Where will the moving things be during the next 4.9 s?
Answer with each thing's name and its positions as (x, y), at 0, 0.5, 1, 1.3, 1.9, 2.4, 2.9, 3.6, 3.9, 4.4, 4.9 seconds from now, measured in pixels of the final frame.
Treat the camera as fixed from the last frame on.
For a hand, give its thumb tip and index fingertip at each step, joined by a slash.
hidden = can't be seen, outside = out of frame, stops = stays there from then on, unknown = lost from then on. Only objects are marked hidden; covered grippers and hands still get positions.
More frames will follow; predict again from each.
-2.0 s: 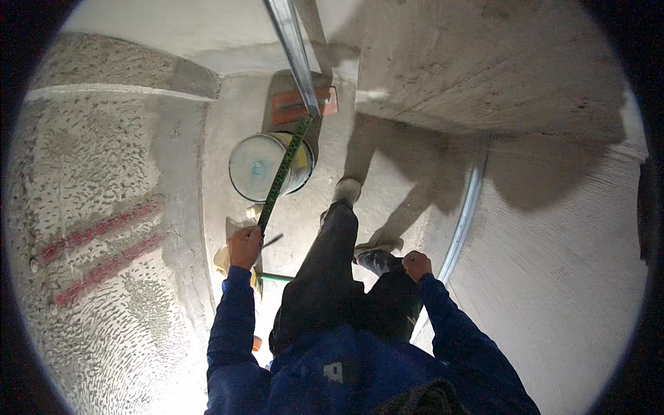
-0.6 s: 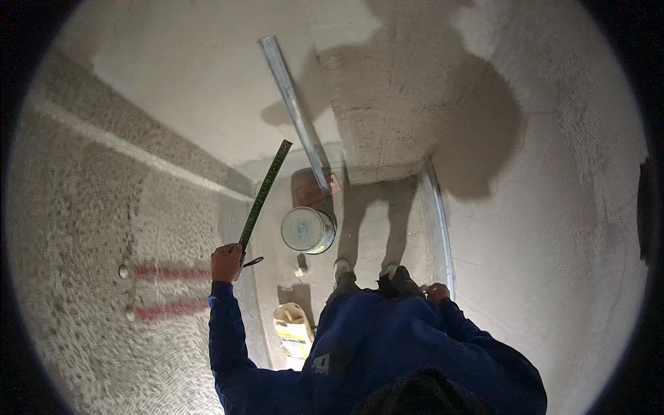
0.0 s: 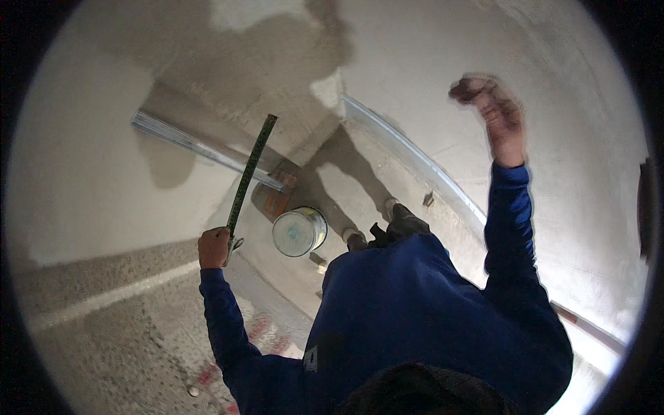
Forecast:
tape measure with green blade: (230, 228) (264, 176) (282, 175) (296, 163) (300, 163) (297, 171) (299, 163) (305, 155) (301, 157) (303, 151) (303, 150)
left hand: (228, 229)/(227, 230) (261, 174)/(256, 176) (282, 177)/(276, 178) (292, 164)/(284, 168) (297, 159)/(291, 163) (295, 169)/(290, 171) (298, 161)/(293, 164) (304, 152)/(300, 157) (301, 153)/(297, 157) (304, 147)/(299, 151) (302, 145)/(298, 151)

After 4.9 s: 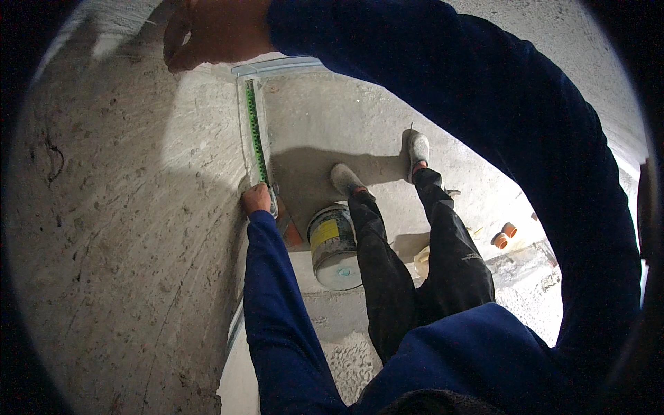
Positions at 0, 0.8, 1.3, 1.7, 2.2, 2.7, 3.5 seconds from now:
tape measure with green blade: (267, 186) (278, 183) (282, 180) (282, 180) (281, 178) (277, 179) (266, 183)
left hand: (260, 183)/(261, 191) (275, 179)/(274, 186) (279, 178)/(277, 180) (279, 177)/(277, 182) (276, 175)/(275, 181) (272, 175)/(271, 180) (262, 179)/(261, 183)
right hand: (184, 54)/(187, 52) (184, 50)/(191, 45) (182, 51)/(186, 48) (181, 55)/(186, 50) (183, 55)/(185, 50) (182, 49)/(184, 42) (184, 70)/(173, 62)

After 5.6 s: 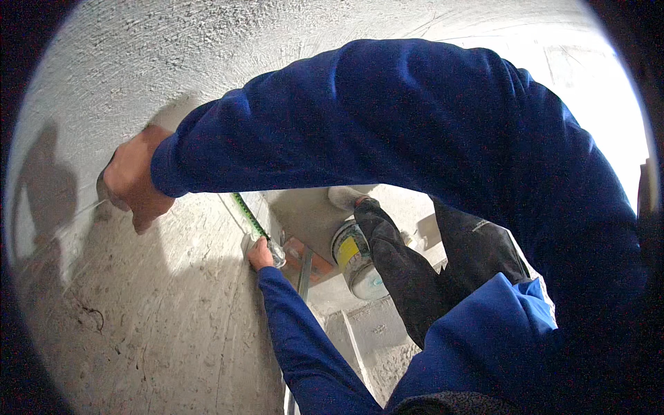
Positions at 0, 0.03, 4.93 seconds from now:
tape measure with green blade: (269, 242) (269, 242) (442, 319)
left hand: (262, 237)/(263, 239) (262, 237)/(263, 239) (441, 323)/(438, 319)

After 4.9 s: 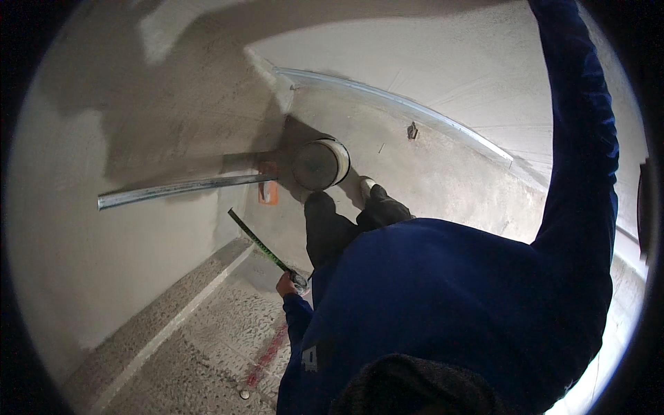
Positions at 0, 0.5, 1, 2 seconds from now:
tape measure with green blade: (290, 274) (284, 267) (276, 263) hidden
left hand: (287, 274)/(288, 273) (279, 263)/(283, 265) (270, 254)/(272, 254) unknown

